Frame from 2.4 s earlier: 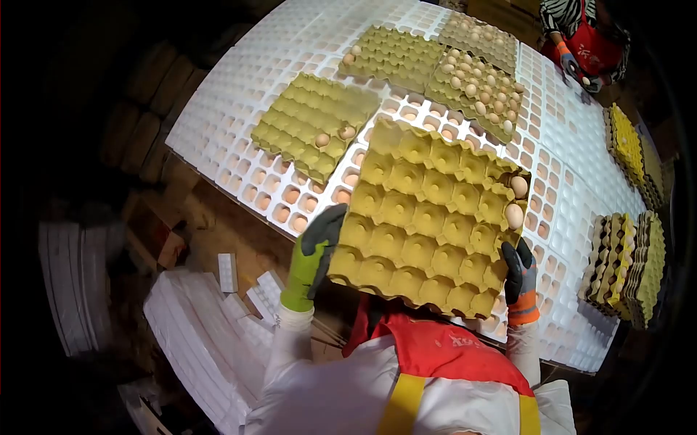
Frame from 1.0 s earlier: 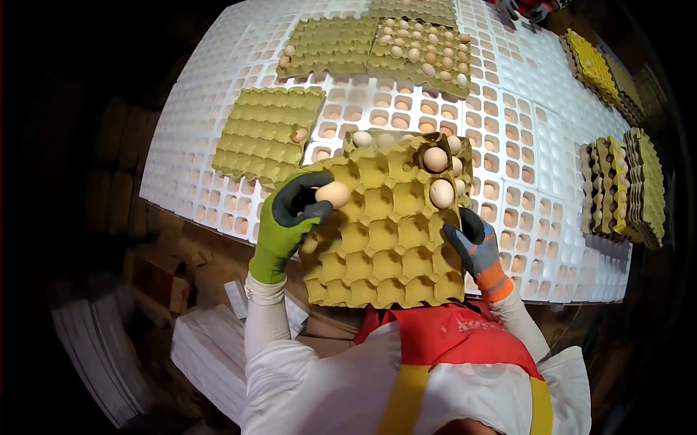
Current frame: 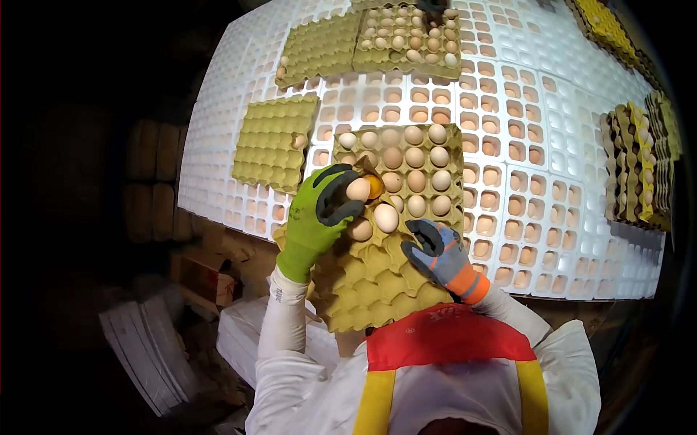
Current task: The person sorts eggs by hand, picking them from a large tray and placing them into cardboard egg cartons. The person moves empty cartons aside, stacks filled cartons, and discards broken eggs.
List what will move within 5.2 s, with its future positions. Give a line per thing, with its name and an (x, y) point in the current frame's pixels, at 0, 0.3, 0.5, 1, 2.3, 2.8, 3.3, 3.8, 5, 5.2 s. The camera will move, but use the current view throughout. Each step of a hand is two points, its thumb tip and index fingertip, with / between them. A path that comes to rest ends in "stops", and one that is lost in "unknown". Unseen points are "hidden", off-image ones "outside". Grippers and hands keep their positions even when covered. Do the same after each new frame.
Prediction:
olive-yellow cardboard egg tray with a stained corner: (365, 252) (334, 252) (295, 227) (269, 217) (253, 193) (298, 189) (288, 202) (333, 208) (315, 200) (309, 198)
light brown egg: (360, 229) (338, 228) (311, 215) hidden (237, 176) (293, 167) (301, 172) (354, 183) (338, 180) (346, 180)
broken brown egg: (358, 190) (344, 187) (334, 177) (254, 169) (254, 143) (264, 139) (267, 133) (312, 155) (316, 162) (314, 163)
pale pink egg: (386, 217) (367, 216) (347, 209) (297, 192) (264, 170) (330, 155) (331, 167) (381, 182) (376, 175) (385, 185)
left hand: (362, 205)/(353, 175) (347, 202)/(333, 170) (277, 191)/(263, 165) (258, 182)/(246, 157) (259, 156)/(246, 133) (268, 153)/(258, 130) (266, 147)/(265, 126) (306, 165)/(306, 146) (316, 175)/(309, 153) (314, 175)/(306, 152)
right hand: (404, 248)/(410, 226) (382, 248)/(390, 226) (356, 239)/(363, 220) (309, 219)/(311, 202) (274, 208)/(265, 183) (339, 190)/(342, 171) (342, 202)/(341, 191) (384, 211)/(399, 196) (373, 184)/(376, 164) (361, 196)/(357, 172)

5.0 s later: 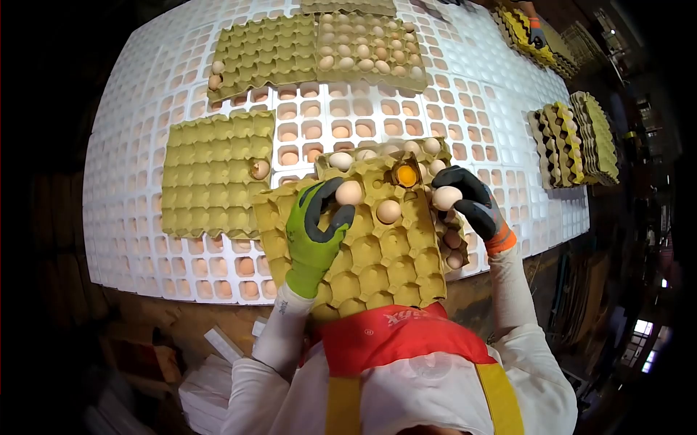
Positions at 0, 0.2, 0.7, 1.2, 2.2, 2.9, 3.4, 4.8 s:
olive-yellow cardboard egg tray with a stained corner: (359, 241) (359, 241) (359, 242) (363, 247) (349, 275) (375, 285) (89, 200) (225, 106)
light brown egg: (389, 211) (390, 209) (448, 204) hidden hidden hidden hidden hidden
broken brown egg: (348, 194) (354, 195) (342, 190) (315, 193) (340, 178) (313, 86) (125, 139) (180, 179)
pale pink egg: (445, 198) (452, 207) (465, 226) hidden hidden hidden hidden hidden
left hand: (347, 210)/(337, 183) (353, 211)/(342, 182) (340, 207)/(328, 179) (314, 211)/(303, 180) (346, 202)/(335, 168) (318, 153)/(248, 67) (150, 181)/(115, 164) (183, 195)/(171, 181)
right hand: (449, 208)/(437, 186) (407, 223)/(401, 198) (456, 210)/(447, 200) (424, 228)/(421, 219) (381, 252)/(392, 230) (446, 258)/(471, 221) (142, 225)/(89, 203) (235, 63)/(226, 55)

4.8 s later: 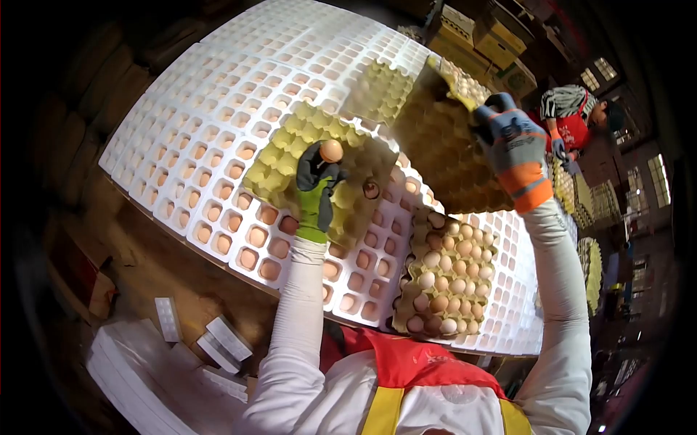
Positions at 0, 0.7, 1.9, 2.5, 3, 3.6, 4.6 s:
olive-yellow cardboard egg tray with a stained corner: (452, 141) (518, 231) (528, 266) (482, 261) (434, 213) (397, 272) (375, 231)
light brown egg: hidden hidden hidden hidden (511, 290) (507, 263) (442, 241)
broken brown egg: (331, 151) (352, 164) (359, 176) stops
pale pink egg: hidden hidden hidden hidden (505, 307) (502, 282) (445, 267)
left hand: (333, 166)/(322, 146) (358, 175)/(352, 156) (360, 184)/(364, 163) (427, 225)/(435, 209) (359, 235)/(365, 216) (325, 336)/(333, 295) (346, 298)/(349, 277)
right hand: (480, 128)/(481, 120) (585, 278)/(585, 267) (582, 308)/(582, 298) (548, 294)/(545, 289) (529, 299)/(533, 283) (532, 267)/(524, 257) (470, 243)/(454, 240)

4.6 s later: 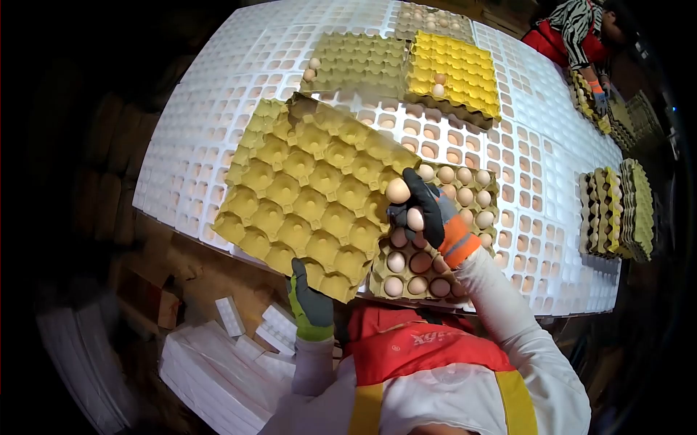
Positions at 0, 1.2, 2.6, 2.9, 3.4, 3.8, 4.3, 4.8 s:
olive-yellow cardboard egg tray with a stained corner: (314, 196) (213, 118) (269, 65) stops
light brown egg: (397, 190) (218, 102) (281, 54) stops
pale pink egg: (415, 219) (234, 98) (291, 54) stops
cream egg: (479, 288) (479, 288) (480, 287) (500, 286) (518, 268) (520, 255) (524, 237) (515, 266)
brown egg: (481, 266) (481, 266) (481, 266) (481, 266) (494, 267) (487, 287) (506, 218) (493, 268)
light brown egg: (461, 288) (461, 288) hidden hidden (449, 276) (437, 278) (422, 280) hidden
brown egg: (462, 264) (462, 264) (462, 264) (462, 264) (462, 264) (447, 261) (422, 255) (417, 276)
left hand: (292, 263)/(305, 244) (194, 152)/(204, 139) (465, 296)/(473, 280) (470, 296)/(477, 285) (467, 269)/(465, 260) (466, 280)/(477, 257) (426, 259)/(421, 236) (436, 287)/(445, 269)
right hand: (405, 186)/(393, 186) (502, 266)/(502, 257) (483, 299)/(484, 281) (505, 292)/(501, 276) (505, 277)/(505, 265) (495, 297)/(496, 280) (518, 229)/(505, 219) (501, 274)/(496, 260)

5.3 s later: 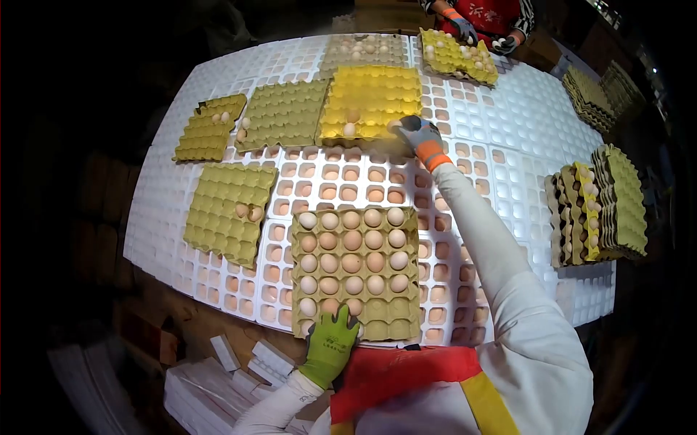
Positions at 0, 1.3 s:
pale pink egg: (399, 283) (424, 268)
left hand: (348, 331)/(355, 322) (333, 326)/(330, 309)
right hand: (392, 129)/(405, 121) (411, 271)/(411, 249)

